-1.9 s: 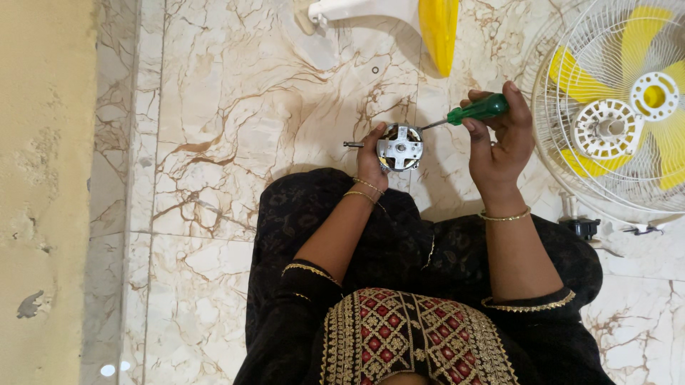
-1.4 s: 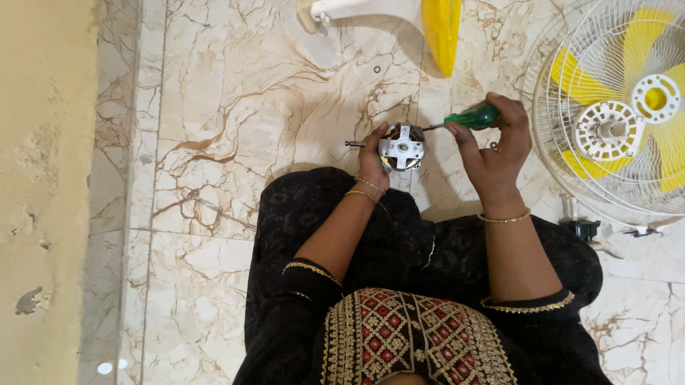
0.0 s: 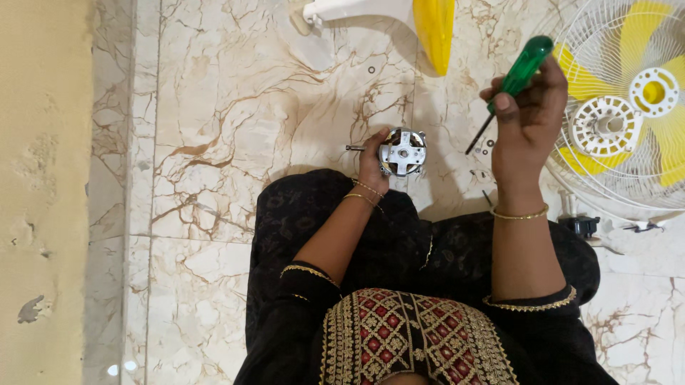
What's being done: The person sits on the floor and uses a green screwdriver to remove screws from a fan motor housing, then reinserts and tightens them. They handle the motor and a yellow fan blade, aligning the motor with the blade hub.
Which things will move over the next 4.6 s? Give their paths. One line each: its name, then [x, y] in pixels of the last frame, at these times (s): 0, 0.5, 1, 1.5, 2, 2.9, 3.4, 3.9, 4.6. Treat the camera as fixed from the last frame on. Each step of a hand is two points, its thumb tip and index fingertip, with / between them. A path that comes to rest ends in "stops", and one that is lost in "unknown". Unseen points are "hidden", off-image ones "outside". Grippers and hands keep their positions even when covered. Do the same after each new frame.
green screwdriver: [512, 90] [467, 102] [457, 103] [469, 108] [459, 110] [453, 113] stops
right hand: [494, 93]/[537, 64] [456, 107]/[512, 71] [451, 109]/[488, 71] [483, 108]/[505, 87] [467, 111]/[486, 85] [467, 112]/[476, 93] [454, 116]/[463, 87] stops

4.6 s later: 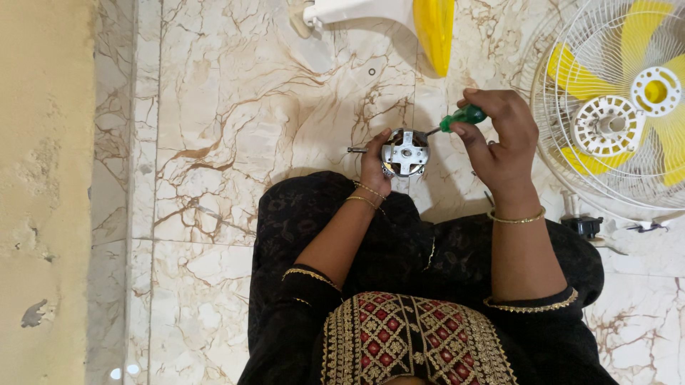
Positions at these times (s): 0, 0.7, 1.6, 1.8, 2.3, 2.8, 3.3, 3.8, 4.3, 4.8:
right hand: [451, 119]/[468, 88] [447, 121]/[466, 84] [452, 114]/[476, 79] [460, 118]/[473, 80] [447, 119]/[467, 86] [456, 115]/[476, 85] [470, 117]/[479, 85] [454, 121]/[468, 88] [449, 126]/[476, 84] [454, 124]/[475, 87]

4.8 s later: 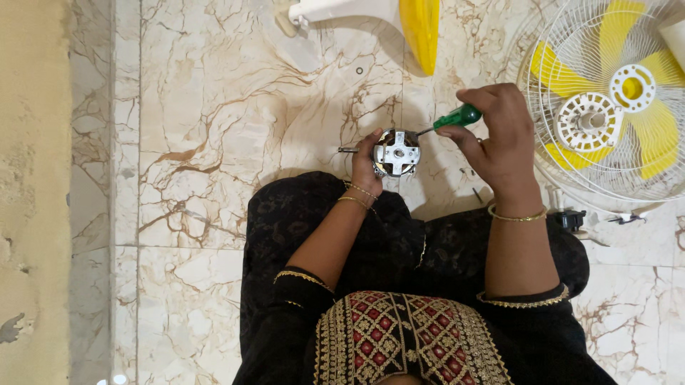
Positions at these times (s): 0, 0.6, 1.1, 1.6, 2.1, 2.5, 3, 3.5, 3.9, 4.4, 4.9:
right hand: [441, 123]/[461, 86] [437, 127]/[444, 97] [426, 126]/[449, 93] [430, 121]/[455, 86] [433, 121]/[449, 83] [430, 130]/[448, 95] [435, 124]/[462, 96] [432, 123]/[457, 93] [423, 123]/[447, 87] [432, 123]/[456, 87] [440, 126]/[453, 89]

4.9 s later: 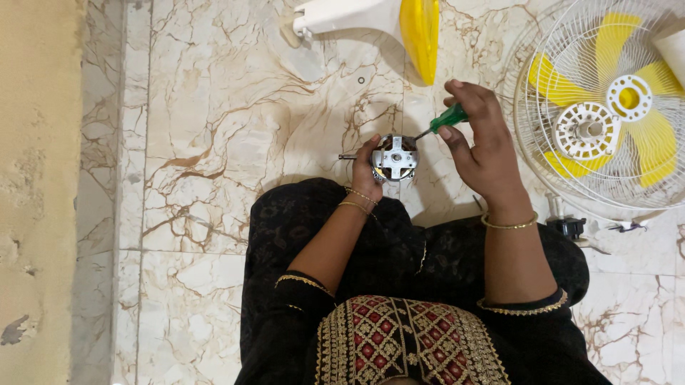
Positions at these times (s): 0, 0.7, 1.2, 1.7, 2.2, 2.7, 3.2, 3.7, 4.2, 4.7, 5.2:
green screwdriver: [443, 121] [449, 124] [448, 124] [448, 123] [448, 123] [442, 127] [451, 126] [450, 125] [457, 126] [445, 128] [449, 123]
right hand: [442, 130]/[454, 94] [438, 125]/[461, 99] [432, 127]/[454, 95] [440, 124]/[459, 91] [433, 127]/[462, 107] [426, 132]/[449, 100] [434, 126]/[460, 98] [437, 129]/[458, 96] [434, 126]/[463, 98] [421, 129]/[444, 111] [451, 128]/[461, 110]

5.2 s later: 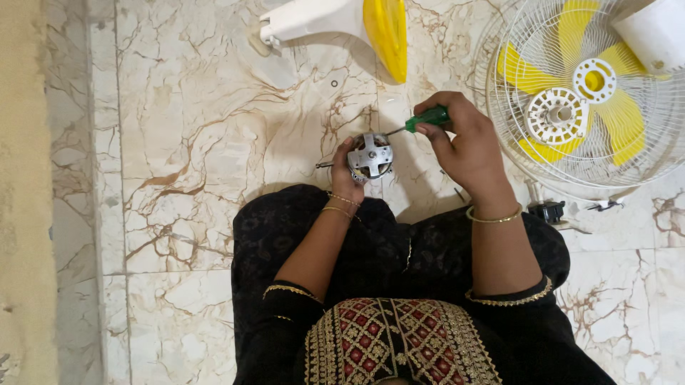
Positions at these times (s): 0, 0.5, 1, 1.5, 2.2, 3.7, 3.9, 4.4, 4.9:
green screwdriver: [417, 122] [430, 115] outside [591, 313] [467, 146] [428, 167] [426, 168] [420, 173] [421, 173]
long dark screw: hidden hidden [475, 187] [475, 187] [460, 157] [399, 163] stops
right hand: [421, 127]/[428, 108] [442, 105]/[460, 96] outside [525, 290]/[546, 279] [457, 157]/[466, 150] [405, 163]/[409, 157] [404, 164]/[406, 158] stops

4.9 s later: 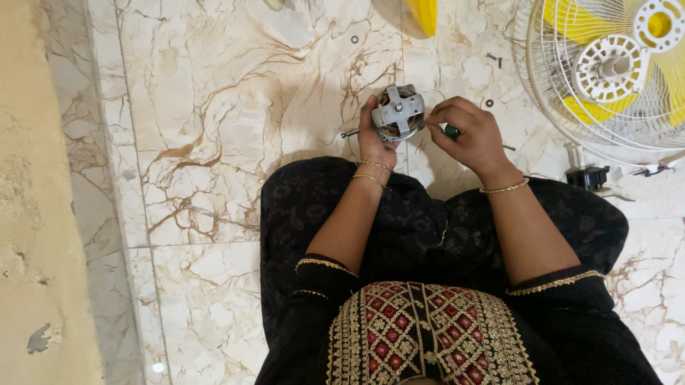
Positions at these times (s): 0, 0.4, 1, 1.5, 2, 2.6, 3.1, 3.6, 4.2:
metal fan motor: [398, 113] [398, 113] [393, 108] [385, 109] [396, 120] [446, 115] [414, 149] [411, 152] [386, 143]
green screwdriver: [452, 133] [450, 133] [452, 132] [445, 166] [440, 141] [481, 144] [455, 148] [456, 165] [457, 152]
left hand: [369, 100]/[382, 96] [368, 100]/[382, 95] [364, 96]/[382, 88] [350, 108]/[376, 89] [359, 118]/[390, 95] [407, 127]/[439, 128] [377, 149]/[416, 96] [370, 130]/[427, 111] [340, 126]/[388, 101]
right hand: [430, 128]/[432, 121] [430, 129]/[430, 123] [426, 127]/[428, 114] [424, 127]/[427, 95] [414, 140]/[419, 118] [462, 136]/[478, 104] [423, 167]/[433, 128] [428, 141]/[425, 128] [418, 144]/[432, 127]

